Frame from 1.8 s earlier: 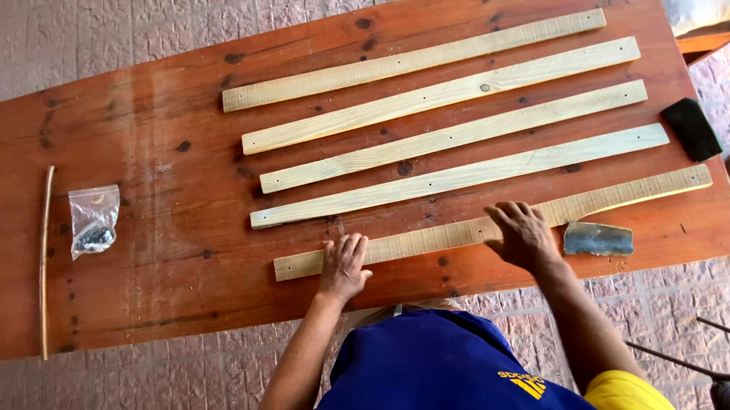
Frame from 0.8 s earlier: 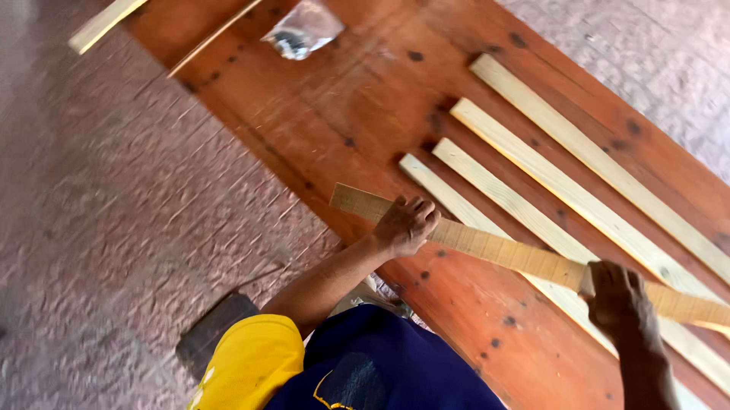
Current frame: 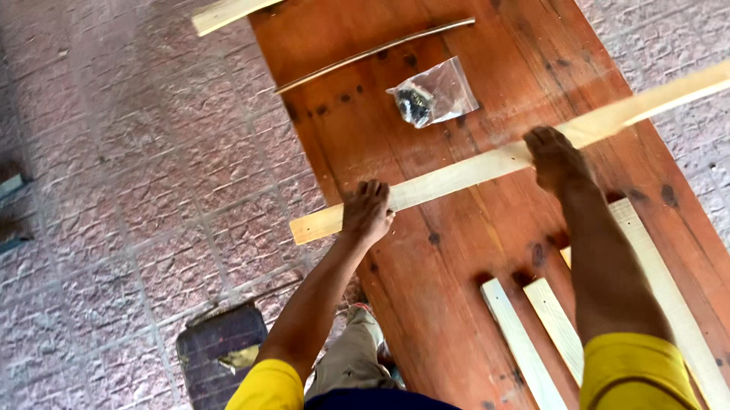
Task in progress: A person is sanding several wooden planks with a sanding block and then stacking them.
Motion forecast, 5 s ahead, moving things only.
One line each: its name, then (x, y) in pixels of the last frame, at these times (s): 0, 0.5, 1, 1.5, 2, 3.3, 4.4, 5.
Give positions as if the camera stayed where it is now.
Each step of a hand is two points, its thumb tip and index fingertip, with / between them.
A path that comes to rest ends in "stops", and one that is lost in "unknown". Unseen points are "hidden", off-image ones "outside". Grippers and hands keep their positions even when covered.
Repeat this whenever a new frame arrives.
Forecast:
rough tan wooden plank: (496, 163) (494, 146) (498, 146) (480, 164) stops
pale tapered wooden plank: (536, 376) (536, 376) (536, 376) (536, 376) outside outside (450, 178) (446, 178)
left hand: (390, 213)/(383, 195) (392, 203)/(385, 184) (394, 204)/(385, 180) (494, 275)/(510, 252) (504, 392)/(554, 393) (498, 352)/(532, 344) (354, 225)/(350, 203) (352, 224)/(350, 201)
right hand: (537, 167)/(527, 139) (527, 153)/(509, 131) (521, 154)/(507, 125) (544, 283)/(556, 266) outside outside (527, 165)/(505, 136) (521, 165)/(498, 140)

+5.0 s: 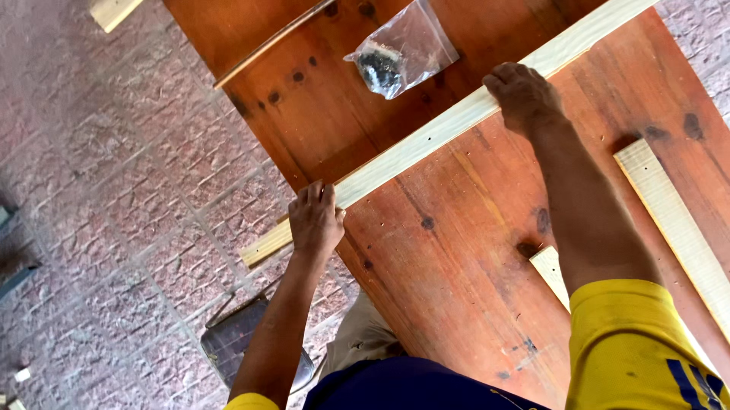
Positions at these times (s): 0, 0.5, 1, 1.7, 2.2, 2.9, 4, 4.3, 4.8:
pale tapered wooden plank: (433, 136) (463, 117) (463, 117) (463, 117) (463, 117) (463, 117) hidden hidden hidden
pale grained wooden plank: (630, 385) (630, 385) (630, 385) (631, 400) outside (582, 224) (464, 122) (464, 122) (459, 124)
left hand: (337, 212)/(330, 189) (378, 210)/(372, 178) (540, 305)/(576, 286) (560, 334)/(603, 321) (565, 329)/(599, 325) (398, 257)/(409, 233) (349, 215)/(336, 191) (347, 215)/(335, 192) (452, 229)/(458, 196)
right hand: (518, 110)/(487, 83) (540, 144)/(531, 109) (648, 375)/(703, 365) outside outside (662, 241)/(654, 215) (527, 104)/(500, 80) (527, 110)/(496, 78) (582, 231)/(603, 201)

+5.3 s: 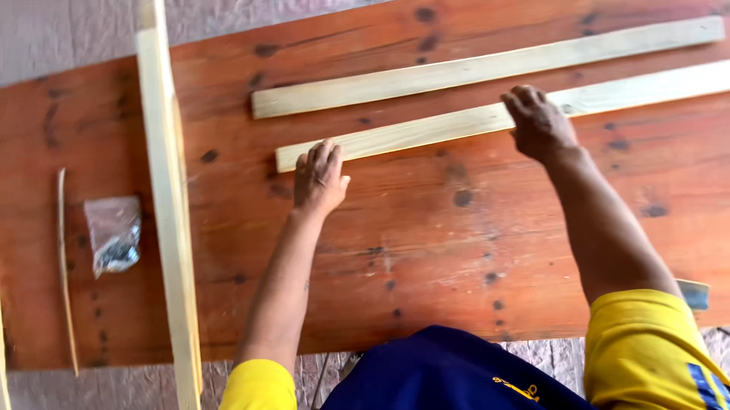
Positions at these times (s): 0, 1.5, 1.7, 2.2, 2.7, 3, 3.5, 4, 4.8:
pale wooden plank with a knot: (493, 117) (379, 126) (318, 128) (197, 184) (189, 209) (175, 215) stops
pale saw-marked wooden plank: (473, 71) (473, 71) (473, 71) (473, 71) (473, 71) (473, 71) (473, 71) (468, 79) (460, 85)
left hand: (347, 180)/(340, 148) (275, 248)/(265, 231) (236, 290)/(213, 274) (190, 331)/(155, 331) (201, 337)/(170, 333) (187, 344)/(155, 335) (208, 279)/(164, 266) (327, 152)/(317, 127) (344, 113)/(344, 84)
right hand: (515, 135)/(504, 98) (470, 62)/(431, 36) (368, 65)/(334, 54) (199, 111)/(159, 118) (185, 136)/(156, 144) (168, 137)/(144, 147) (241, 129)/(204, 120) (482, 89)/(472, 52) (561, 72)/(556, 42)

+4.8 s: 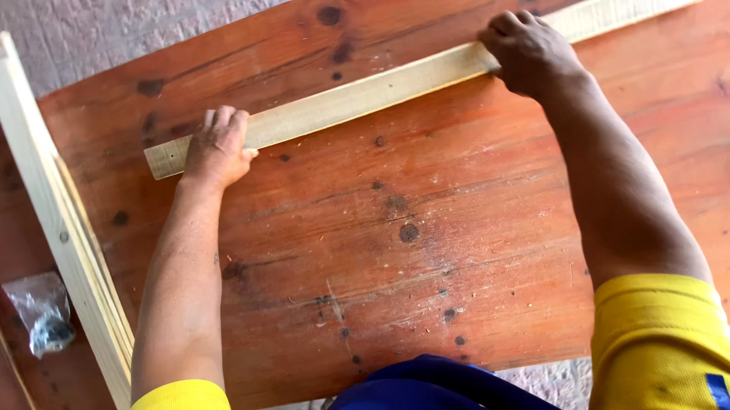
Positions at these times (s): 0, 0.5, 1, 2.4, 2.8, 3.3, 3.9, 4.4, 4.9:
pale saw-marked wooden plank: (394, 85) (302, 127) (93, 270) (93, 306) stops
left hand: (252, 153)/(243, 122) (184, 269)/(166, 258) outside outside (283, 371)/(272, 352) (362, 392)/(351, 370) outside outside/(252, 407) outside/(308, 390)
right hand: (494, 75)/(484, 40) (401, 48)/(357, 24) (97, 177)/(34, 187) (80, 231)/(75, 221) (354, 311)/(339, 295) (432, 366)/(420, 355) outside/(521, 377) outside/(492, 355) (425, 377)/(451, 337)

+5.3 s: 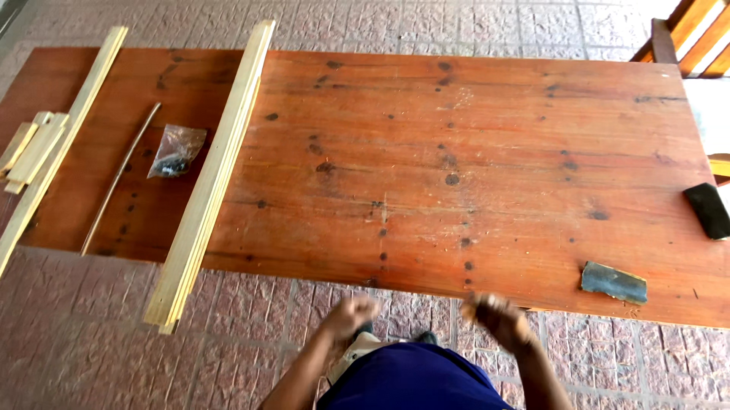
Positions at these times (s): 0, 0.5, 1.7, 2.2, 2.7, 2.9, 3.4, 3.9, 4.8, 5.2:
left hand: (376, 306)/(363, 320) (358, 331)/(352, 325) (360, 328)/(353, 325) (359, 330)/(354, 328) (359, 332)/(353, 328) (360, 331)/(355, 331) (363, 331)/(357, 329) stops
right hand: (492, 301)/(472, 300) (453, 359)/(449, 360) (455, 357)/(453, 356) (454, 349)/(454, 349) (454, 340)/(455, 334) (452, 337)/(453, 332) (453, 340)/(453, 335) stops

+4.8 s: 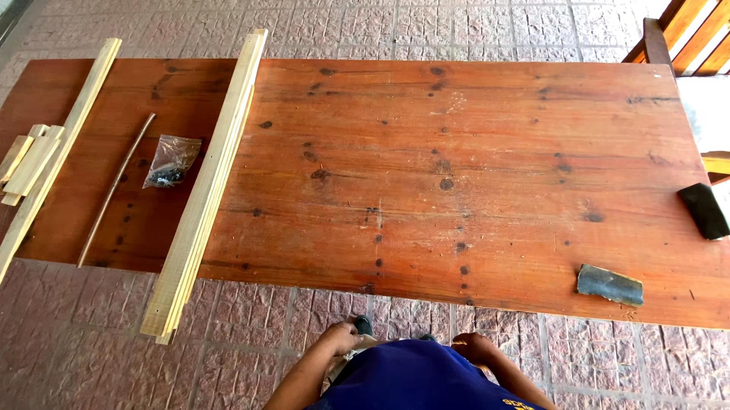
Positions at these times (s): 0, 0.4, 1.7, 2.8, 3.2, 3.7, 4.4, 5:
left hand: (364, 338)/(357, 335) (362, 338)/(357, 336) (364, 342)/(358, 338) (428, 259)/(418, 214) (429, 244)/(414, 206) (363, 200)/(394, 185) (386, 263)/(383, 259) (239, 201)/(228, 195)
right hand: (451, 347)/(453, 342) (452, 347)/(453, 342) (451, 352)/(454, 347) (453, 249)/(472, 215) (467, 238)/(483, 212) (569, 238)/(532, 207) (442, 243)/(435, 239) (293, 148)/(283, 139)

